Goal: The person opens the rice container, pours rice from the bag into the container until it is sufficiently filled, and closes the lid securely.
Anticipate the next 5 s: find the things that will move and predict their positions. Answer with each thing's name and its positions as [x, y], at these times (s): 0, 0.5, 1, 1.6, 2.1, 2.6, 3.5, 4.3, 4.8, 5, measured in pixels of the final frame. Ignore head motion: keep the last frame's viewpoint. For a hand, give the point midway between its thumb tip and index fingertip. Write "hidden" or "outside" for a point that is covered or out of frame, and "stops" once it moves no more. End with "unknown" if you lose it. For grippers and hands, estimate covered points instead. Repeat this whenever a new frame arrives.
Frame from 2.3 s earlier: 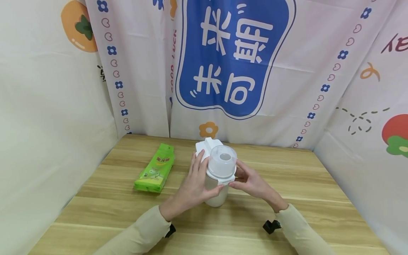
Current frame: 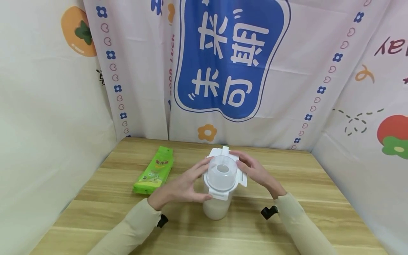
translucent rice container with white lid: [221, 183] [219, 180] [215, 175] [215, 172] stops
left hand: [210, 181] [205, 175] [194, 164] [195, 162] [202, 166] stops
right hand: [227, 157] [229, 158] [230, 162] [228, 163] stops

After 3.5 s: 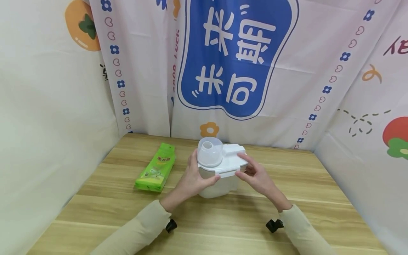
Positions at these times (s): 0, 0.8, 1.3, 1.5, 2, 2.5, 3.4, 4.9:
right hand: [232, 164] [232, 164] [232, 165] [232, 165] [233, 165] [232, 167] [232, 167] [240, 160]

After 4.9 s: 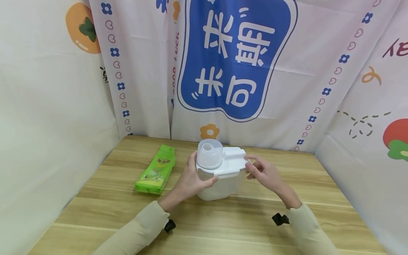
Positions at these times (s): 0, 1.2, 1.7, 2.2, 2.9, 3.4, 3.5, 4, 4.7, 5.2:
left hand: [204, 164] [201, 161] [196, 156] [193, 153] [196, 159] [217, 173] [220, 174] [229, 173] [225, 175] [225, 175]
right hand: [240, 162] [238, 159] [236, 163] [230, 168] stops

